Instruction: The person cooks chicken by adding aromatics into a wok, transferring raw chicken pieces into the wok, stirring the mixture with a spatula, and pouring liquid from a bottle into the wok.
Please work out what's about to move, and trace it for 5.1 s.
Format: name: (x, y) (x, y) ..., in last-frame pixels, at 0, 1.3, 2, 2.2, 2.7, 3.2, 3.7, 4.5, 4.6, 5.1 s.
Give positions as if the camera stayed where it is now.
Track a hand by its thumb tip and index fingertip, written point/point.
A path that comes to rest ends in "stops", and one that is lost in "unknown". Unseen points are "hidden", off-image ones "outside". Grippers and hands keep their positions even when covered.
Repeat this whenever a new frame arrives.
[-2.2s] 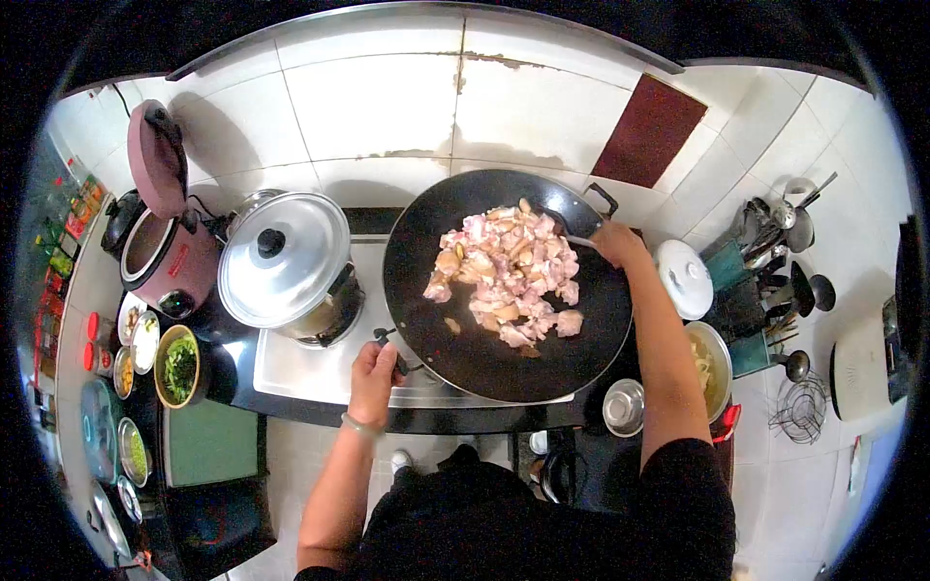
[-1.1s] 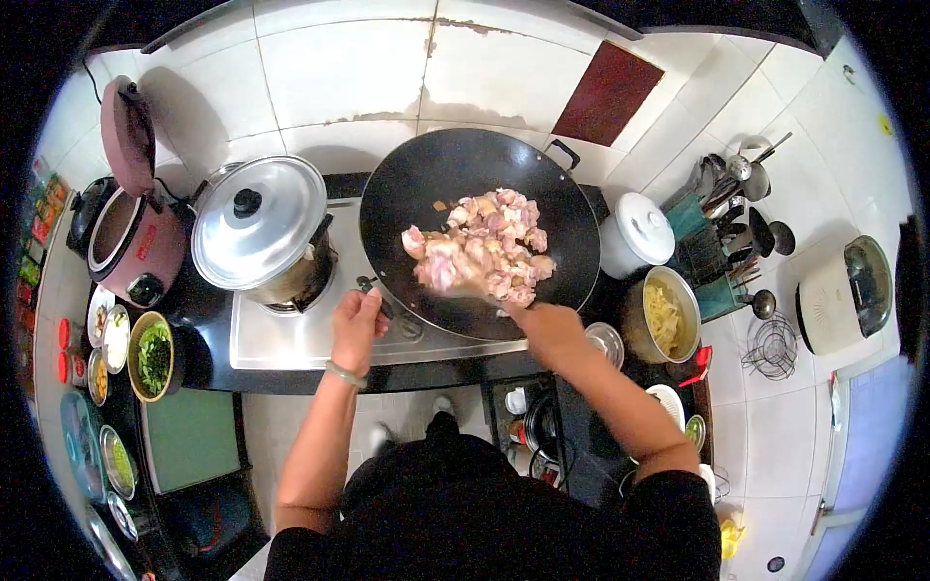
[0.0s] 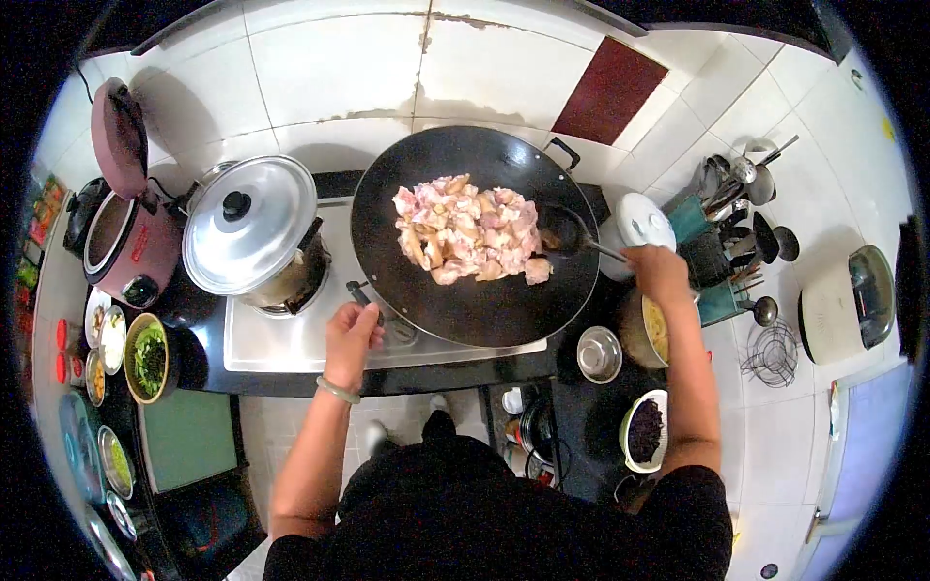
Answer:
metal spatula: (603, 250) (526, 254) (592, 266) (521, 237) (554, 243) (495, 167) (541, 273) (582, 243) (593, 245) (511, 217)
raw chicken pieces: (469, 229) (453, 236) (464, 229) (456, 228) (450, 232) (458, 236) (477, 243) (467, 230) (465, 230) (456, 231)
right hand: (636, 262)/(624, 255) (528, 257)/(539, 265) (615, 268)/(615, 267) (537, 244)/(536, 244) (582, 252)/(573, 242) (515, 172)/(512, 166) (578, 297)/(545, 277) (593, 265)/(582, 252) (607, 261)/(597, 261) (530, 229)/(527, 225)

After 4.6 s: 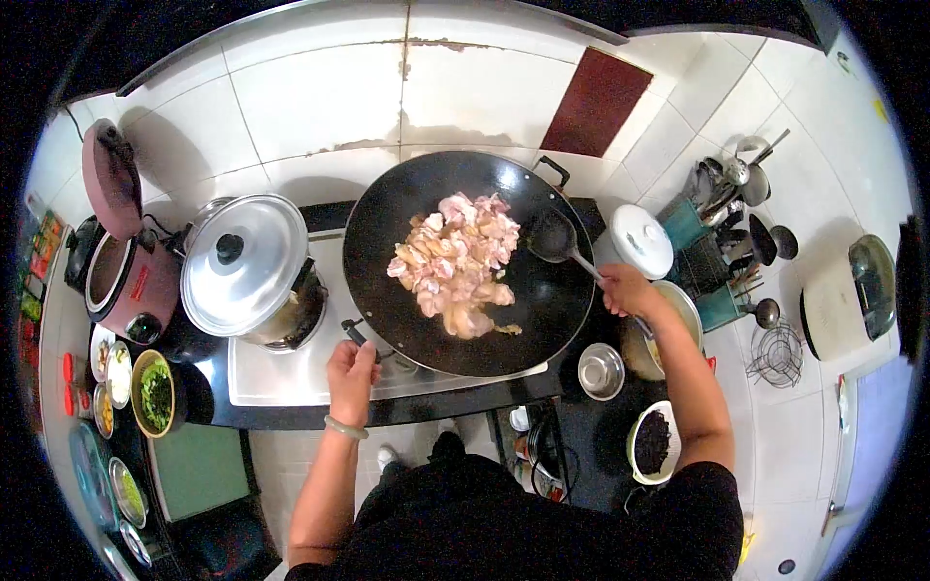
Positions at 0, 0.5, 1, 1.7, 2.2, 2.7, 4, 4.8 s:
metal spatula: (586, 266) (502, 243) (531, 338) (596, 308) (597, 247) (484, 237) (508, 317) (513, 216)
raw chicken pieces: (456, 260) (448, 261) (448, 278) (453, 260) (459, 255) (442, 255) (467, 269) (462, 258)
right hand: (600, 282)/(591, 282) (522, 253)/(519, 249) (575, 354)/(549, 336) (604, 305)/(612, 307) (619, 249)/(611, 243) (507, 243)/(502, 240) (537, 333)/(523, 317) (532, 226)/(533, 228)

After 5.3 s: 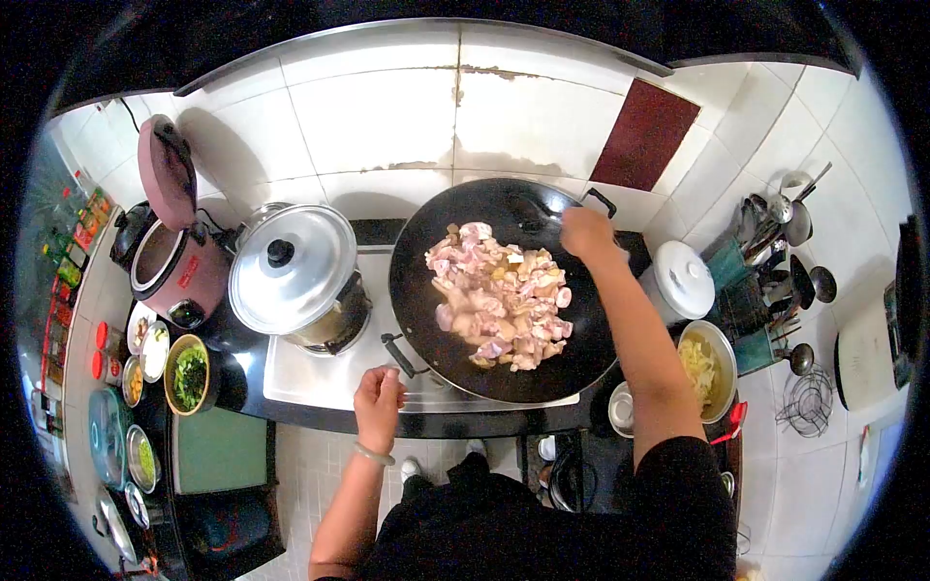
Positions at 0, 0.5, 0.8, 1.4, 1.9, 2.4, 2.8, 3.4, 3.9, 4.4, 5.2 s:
metal spatula: (559, 222) (526, 323) (615, 384) (578, 324) (567, 333) (637, 303) (541, 274) (503, 363) (624, 333) (598, 308) (539, 258)
raw chicken pieces: (501, 298) (508, 312) (504, 317) (501, 301) (501, 286) (499, 289) (490, 282) (483, 306) (511, 292) (505, 288) (496, 292)
left hand: (392, 373)/(394, 376) (366, 371)/(373, 371) (393, 358)/(397, 365) (392, 363)/(393, 370) (400, 359)/(398, 366) (403, 358)/(399, 367) (404, 359)/(398, 369) (406, 357)/(402, 368) (405, 360)/(397, 369) (403, 361)/(392, 365) (405, 370)/(384, 360)
right hand: (570, 230)/(569, 227) (563, 334)/(541, 323) (647, 395)/(630, 383) (603, 359)/(589, 339) (588, 354)/(575, 340) (649, 300)/(647, 298) (553, 274)/(553, 273) (530, 387)/(514, 364) (644, 343)/(637, 334) (629, 333)/(620, 324) (562, 273)/(557, 267)

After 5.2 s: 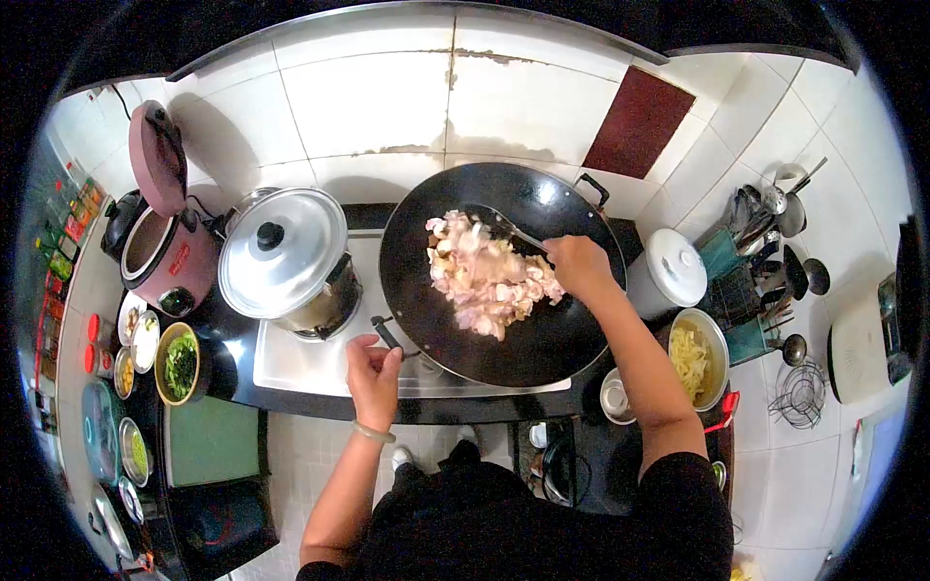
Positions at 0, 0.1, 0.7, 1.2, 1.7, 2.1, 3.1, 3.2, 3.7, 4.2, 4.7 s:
metal spatula: (532, 241) (524, 232) (548, 246) (511, 247) (536, 337) (525, 358) (622, 352) (608, 349) (615, 302) (553, 266) (599, 257)
raw chicken pieces: (488, 275) (486, 274) (503, 285) (496, 290) (500, 288) (505, 286) (503, 278) (505, 276) (494, 270) (495, 269) (487, 276)
left hand: (395, 353)/(375, 343) (396, 354)/(375, 344) (398, 353)/(373, 335) (388, 363)/(368, 348) (367, 347)/(370, 346) (387, 337)/(386, 347) stops
right hand: (554, 256)/(550, 250) (545, 251)/(535, 238) (566, 268)/(559, 255) (522, 267)/(516, 260) (575, 362)/(550, 340) (549, 381)/(528, 359) (640, 377)/(625, 350) (627, 371)/(610, 346) (631, 319)/(624, 324) (567, 272)/(561, 271) (622, 270)/(616, 262)

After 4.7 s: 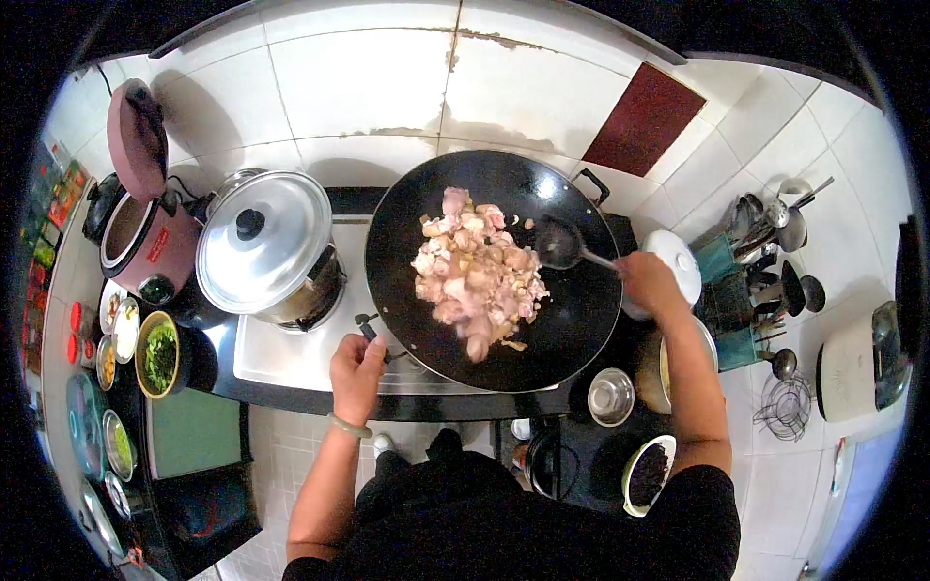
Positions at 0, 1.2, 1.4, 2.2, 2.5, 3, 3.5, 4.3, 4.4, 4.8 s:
metal spatula: (599, 260) (542, 337) stops
left hand: (379, 341)/(374, 356) (334, 574)/(337, 566) outside (170, 530)/(173, 524) (155, 517)/(158, 511) (168, 543)/(170, 537) outside (195, 580)/(197, 576) (189, 579)/(190, 575) (158, 566)/(157, 563)
right hand: (621, 275)/(615, 266) (354, 477)/(337, 462) (364, 515)/(360, 500) (256, 468)/(269, 471) (230, 462)/(246, 470) (255, 496)/(268, 515) (198, 493)/(209, 507) (222, 505)/(235, 512) (233, 516)/(243, 521) (278, 562)/(282, 562)

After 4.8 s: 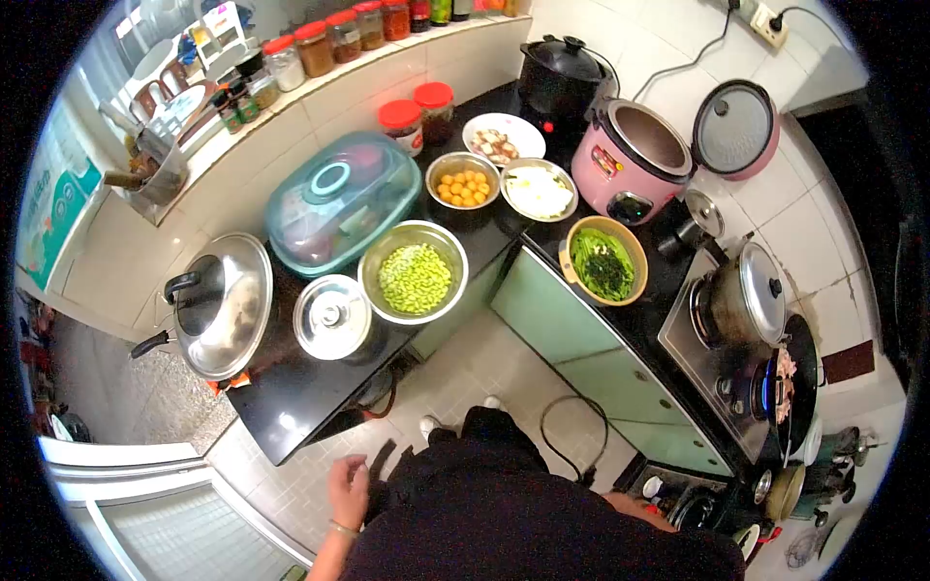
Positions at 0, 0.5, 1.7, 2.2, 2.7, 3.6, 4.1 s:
clear glass bottle: outside outside hidden hidden (623, 99) (718, 453) (765, 411)
small silver bottle cap: outside outside hidden hidden (669, 30) (838, 382) (831, 459)
left hand: (363, 467)/(362, 461) (389, 371)/(401, 373) unknown
right hand: (582, 511)/(575, 512) (616, 307)/(611, 310) unknown

